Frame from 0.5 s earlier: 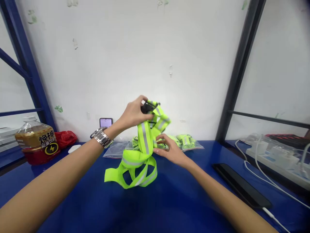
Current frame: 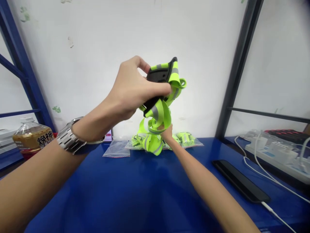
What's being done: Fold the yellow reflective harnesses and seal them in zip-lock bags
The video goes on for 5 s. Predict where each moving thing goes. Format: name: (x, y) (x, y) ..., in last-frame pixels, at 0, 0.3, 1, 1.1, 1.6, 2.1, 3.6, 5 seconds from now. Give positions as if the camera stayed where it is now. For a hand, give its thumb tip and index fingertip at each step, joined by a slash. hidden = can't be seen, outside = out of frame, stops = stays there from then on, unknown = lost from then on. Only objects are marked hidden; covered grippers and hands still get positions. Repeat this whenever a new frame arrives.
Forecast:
yellow reflective harness with black buckle: (159, 104) (189, 124) (154, 156) (153, 153) (152, 155) (152, 158) (151, 157) (144, 152)
left hand: (169, 92)/(157, 74) (181, 140)/(180, 113) (151, 171)/(154, 160) (151, 172)/(153, 161) (148, 172)/(153, 161) (146, 171)/(149, 151) (148, 171)/(152, 151) (140, 149)/(139, 146)

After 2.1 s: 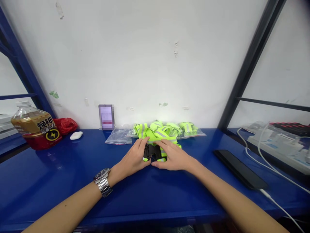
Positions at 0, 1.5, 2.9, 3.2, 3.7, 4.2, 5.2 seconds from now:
yellow reflective harness with black buckle: (154, 145) (153, 144) (146, 139) (149, 139) (151, 138) (152, 140) (150, 144)
left hand: (148, 157)/(152, 139) (151, 158)/(155, 138) (143, 136)/(142, 134) (145, 140)/(145, 136) (146, 145)/(148, 143) (143, 157)/(149, 157) (159, 168)/(162, 167)
right hand: (155, 162)/(153, 146) (159, 161)/(157, 151) (147, 170)/(140, 170) (152, 149)/(149, 141) (164, 142)/(163, 141) (162, 147)/(159, 148) (144, 166)/(145, 154)

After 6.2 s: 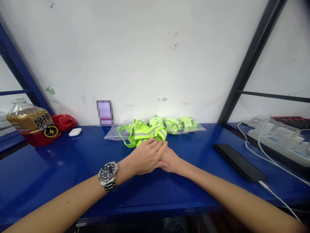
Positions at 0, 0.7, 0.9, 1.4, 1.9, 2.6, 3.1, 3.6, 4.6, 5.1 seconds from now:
yellow reflective harness with black buckle: (145, 137) (134, 143) (135, 144) (146, 142) (148, 145) (148, 144) (146, 144) (145, 140) (148, 147) (146, 147)
left hand: (170, 166)/(170, 147) (152, 165)/(152, 149) (151, 165)/(154, 151) (156, 162)/(160, 160) (154, 155)/(151, 156) (153, 157)/(153, 144) (153, 169)/(155, 149) (147, 155)/(152, 152) (150, 146)/(152, 144) (149, 144)/(150, 147)

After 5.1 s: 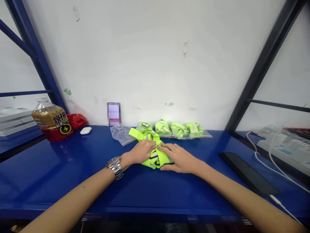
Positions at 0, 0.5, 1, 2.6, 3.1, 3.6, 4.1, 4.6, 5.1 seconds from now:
yellow reflective harness with black buckle: (153, 149) (159, 140) (163, 150) (188, 113) (172, 129) (159, 140) (160, 146) (159, 141) (159, 145)
left hand: (156, 146)/(156, 150) (150, 134)/(150, 143) (165, 151)/(163, 140) (166, 159)/(164, 131) unknown
right hand: (162, 170)/(157, 148) (172, 152)/(169, 145) (173, 155)/(166, 142) (205, 87)/(206, 80) unknown

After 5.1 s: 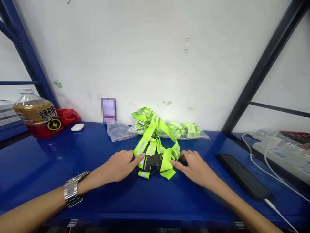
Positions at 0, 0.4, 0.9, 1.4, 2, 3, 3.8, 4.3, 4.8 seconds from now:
yellow reflective harness with black buckle: (155, 146) (155, 145) (157, 143) (155, 140) (154, 140) (157, 142) (154, 138) (157, 136) (157, 137)
left hand: (142, 156)/(132, 165) (147, 148)/(144, 154) (148, 147)/(147, 146) (148, 145)/(140, 143) (139, 143)/(128, 142) (157, 144)/(164, 150) (147, 139)/(146, 135) (148, 149)/(151, 146) (161, 156)/(161, 157)
right hand: (172, 161)/(182, 165) (164, 151)/(167, 150) (179, 141)/(173, 145) (172, 145)/(177, 142) (179, 147)/(187, 134) (159, 139)/(163, 149) (145, 169)/(144, 164) (170, 144)/(171, 141) (169, 151)/(169, 154)

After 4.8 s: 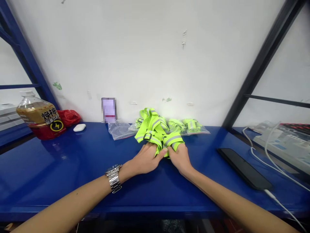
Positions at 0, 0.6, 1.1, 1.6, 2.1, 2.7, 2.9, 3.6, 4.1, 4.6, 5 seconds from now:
yellow reflective harness with black buckle: (156, 133) (151, 134) (152, 132) (150, 130) (148, 141) (146, 137) (148, 136) (151, 137) (149, 139) (151, 145) (150, 141)
left hand: (161, 152)/(161, 152) (159, 168)/(159, 168) (162, 165)/(159, 161) (165, 170)/(174, 152) (153, 168)/(153, 152) (148, 159)/(150, 152) (148, 157)/(150, 156) (150, 153)/(150, 155) (151, 163)/(150, 155) (149, 154)/(148, 154) (147, 152)/(153, 152)
right hand: (168, 146)/(169, 150) (148, 158)/(153, 159) (154, 151)/(159, 155) (152, 160)/(147, 152) (156, 166)/(153, 147) (156, 162)/(152, 154) (159, 156)/(156, 157) (156, 145)/(157, 145) (157, 162)/(157, 152) (156, 148)/(161, 155) (156, 146)/(162, 146)

